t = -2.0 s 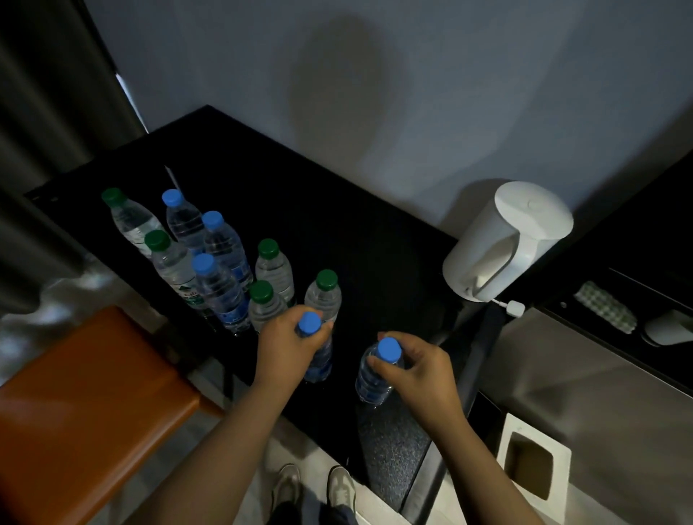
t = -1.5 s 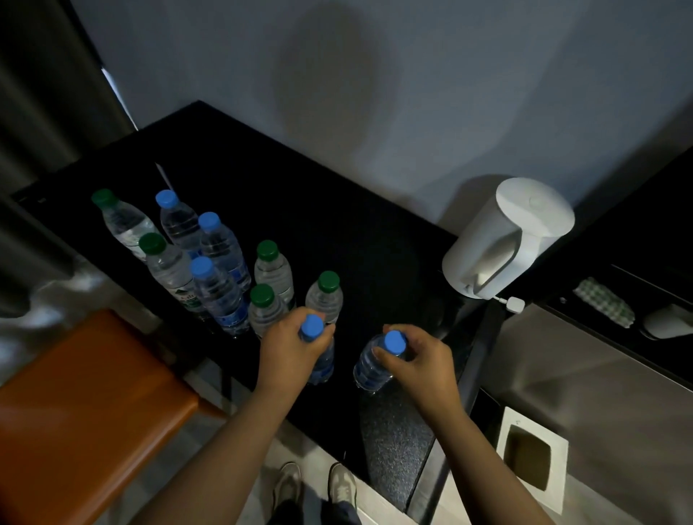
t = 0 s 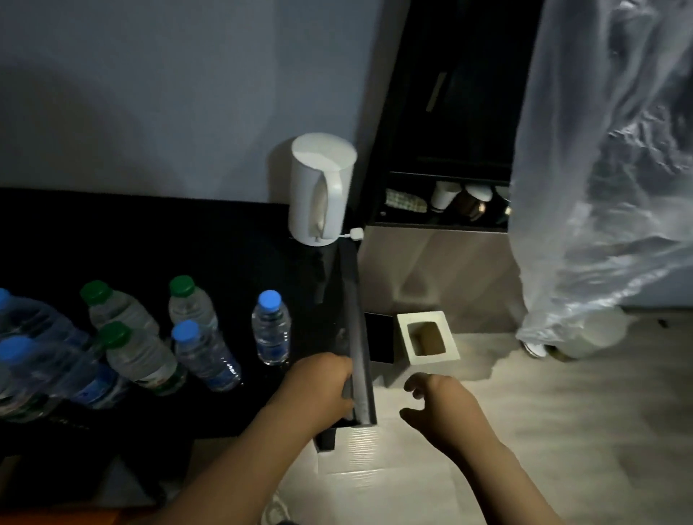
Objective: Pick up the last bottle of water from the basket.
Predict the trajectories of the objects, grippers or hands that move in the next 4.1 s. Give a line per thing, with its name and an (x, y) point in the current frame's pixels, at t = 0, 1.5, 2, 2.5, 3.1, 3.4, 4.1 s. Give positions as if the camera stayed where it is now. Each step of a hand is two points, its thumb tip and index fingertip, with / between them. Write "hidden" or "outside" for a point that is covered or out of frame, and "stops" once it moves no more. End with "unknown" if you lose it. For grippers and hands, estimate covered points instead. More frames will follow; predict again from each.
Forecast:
left hand: (353, 392)/(352, 374) outside outside outside outside outside outside
right hand: (399, 406)/(401, 381) outside outside outside outside outside outside

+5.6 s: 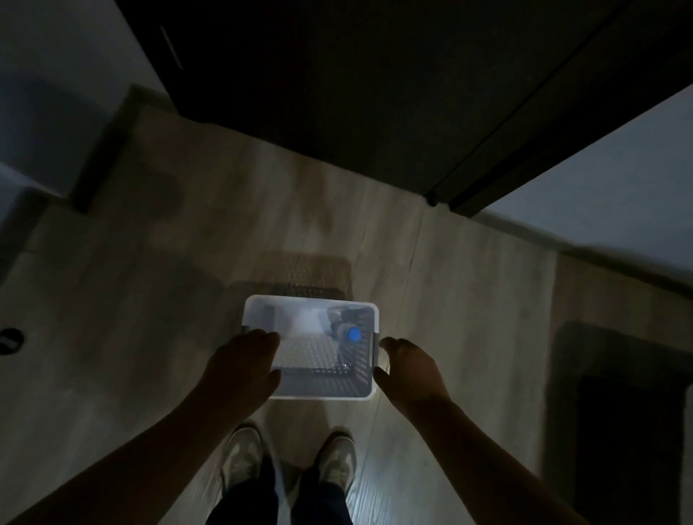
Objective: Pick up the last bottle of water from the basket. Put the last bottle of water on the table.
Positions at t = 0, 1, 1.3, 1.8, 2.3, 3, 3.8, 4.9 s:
blue-capped water bottle: (346, 331) (347, 333) (348, 338) (365, 370) hidden hidden hidden hidden
left hand: (289, 363)/(283, 328) (286, 343)/(283, 323) (290, 345)/(286, 322) (171, 479)/(155, 420) unknown
right hand: (371, 367)/(377, 345) (343, 336)/(355, 321) (344, 349)/(357, 333) (374, 486)/(426, 387) unknown

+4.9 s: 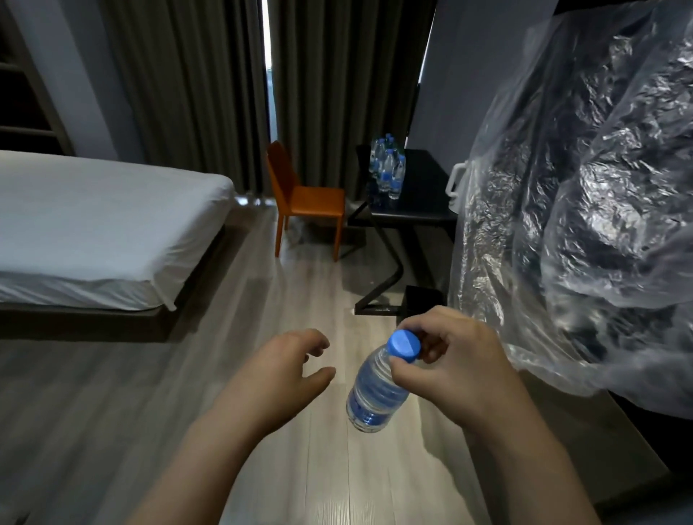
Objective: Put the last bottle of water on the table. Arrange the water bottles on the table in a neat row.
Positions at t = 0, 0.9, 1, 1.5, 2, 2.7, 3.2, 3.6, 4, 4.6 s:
blue-capped water bottle: (380, 386) (380, 235) (376, 230) (355, 192) (365, 180) (367, 172) (375, 179) (383, 185) stops
left hand: (339, 362)/(335, 336) (349, 212)/(345, 207) (345, 206)/(343, 202) (332, 172)/(332, 170) (344, 159)/(345, 158) (347, 150)/(348, 151) (353, 154)/(355, 156) (365, 157)/(367, 159) stops
right hand: (395, 364)/(393, 345) (381, 194)/(381, 191) (377, 190)/(376, 187) (353, 161)/(354, 157) (364, 154)/(365, 150) (365, 149)/(367, 146) (372, 155)/(375, 152) (381, 163)/(384, 161) stops

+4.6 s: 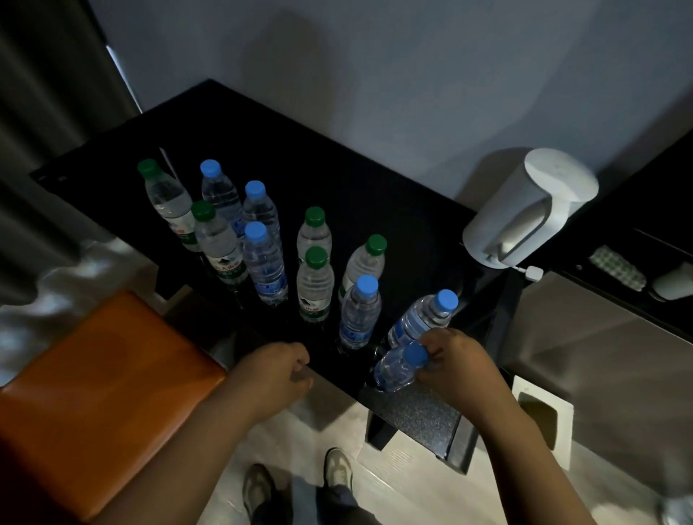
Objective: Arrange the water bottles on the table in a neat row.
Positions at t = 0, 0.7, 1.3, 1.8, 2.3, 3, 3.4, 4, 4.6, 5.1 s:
blue-capped water bottle: (398, 367) (386, 376) (386, 376) hidden hidden hidden hidden hidden hidden hidden
green-capped water bottle: (171, 205) (171, 205) (171, 205) (171, 205) (171, 205) (182, 210) (185, 214) (151, 191) (133, 120) (157, 76)
green-capped water bottle: (220, 244) (220, 244) (220, 244) (220, 244) (220, 244) (223, 247) (224, 249) (195, 193) (211, 98) (219, 49)
left hand: (313, 376)/(309, 357) (212, 351)/(216, 329) (194, 253)/(196, 232) (189, 216)/(191, 199) (145, 191)/(139, 169) (155, 173)/(154, 142) (162, 180)/(160, 169) (121, 143)/(118, 120) (89, 33)/(67, 10) outside
right hand: (418, 369)/(412, 345) (299, 339)/(306, 332) (281, 237)/(280, 210) (265, 207)/(267, 189) (204, 204)/(206, 186) (196, 213)/(206, 208) (195, 217)/(203, 207) (153, 140)/(162, 128) outside outside

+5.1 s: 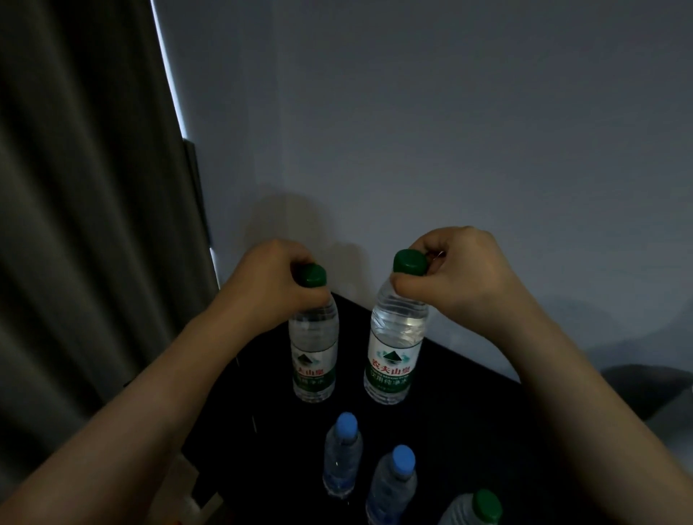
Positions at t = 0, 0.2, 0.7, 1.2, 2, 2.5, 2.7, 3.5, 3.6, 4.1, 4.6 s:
green-capped water bottle: (314, 341) (304, 306) (278, 267) (288, 278) (304, 257) (303, 252) (302, 251) (300, 252) (301, 253) (300, 253) (300, 261)
green-capped water bottle: (395, 333) (371, 306) (322, 275) (321, 281) (326, 276) (326, 270) (326, 271) (321, 266) stops
left hand: (324, 292)/(314, 282) (311, 265)/(306, 256) (285, 254)/(285, 245) (292, 266)/(293, 259) (308, 247)/(308, 241) (307, 243)/(308, 237) (305, 242)/(307, 236) (305, 242)/(305, 236) (305, 242)/(305, 236) (304, 241)/(305, 235) (306, 236)/(306, 228)
right hand: (395, 280)/(408, 278) (368, 255)/(377, 253) (319, 244)/(327, 241) (318, 253)/(324, 250) (325, 251)/(330, 250) (326, 246)/(330, 245) (326, 246)/(333, 246) (323, 245)/(326, 244) (322, 245)/(326, 241) (319, 248)/(330, 246) (327, 273)/(332, 272)

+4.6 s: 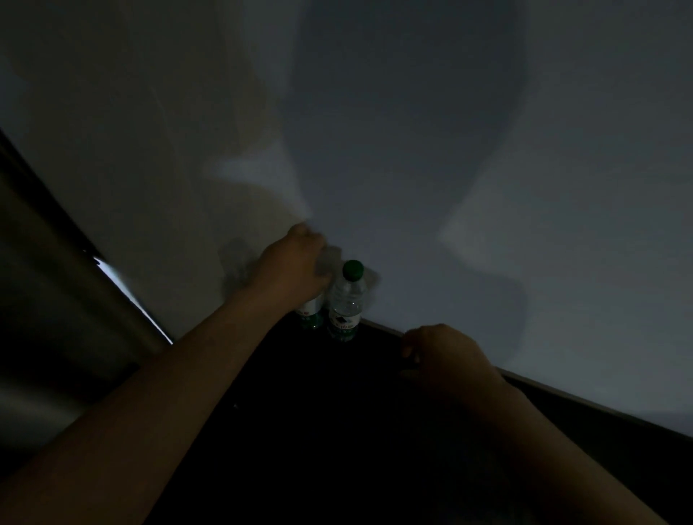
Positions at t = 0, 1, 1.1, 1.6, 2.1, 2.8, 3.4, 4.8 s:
green-capped water bottle: hidden hidden hidden outside outside outside outside (451, 415)
green-capped water bottle: hidden hidden hidden hidden hidden outside hidden (569, 503)
left hand: (329, 274)/(321, 249) outside outside outside outside outside outside (479, 407)/(495, 382)
right hand: (400, 363)/(403, 347) outside outside unknown

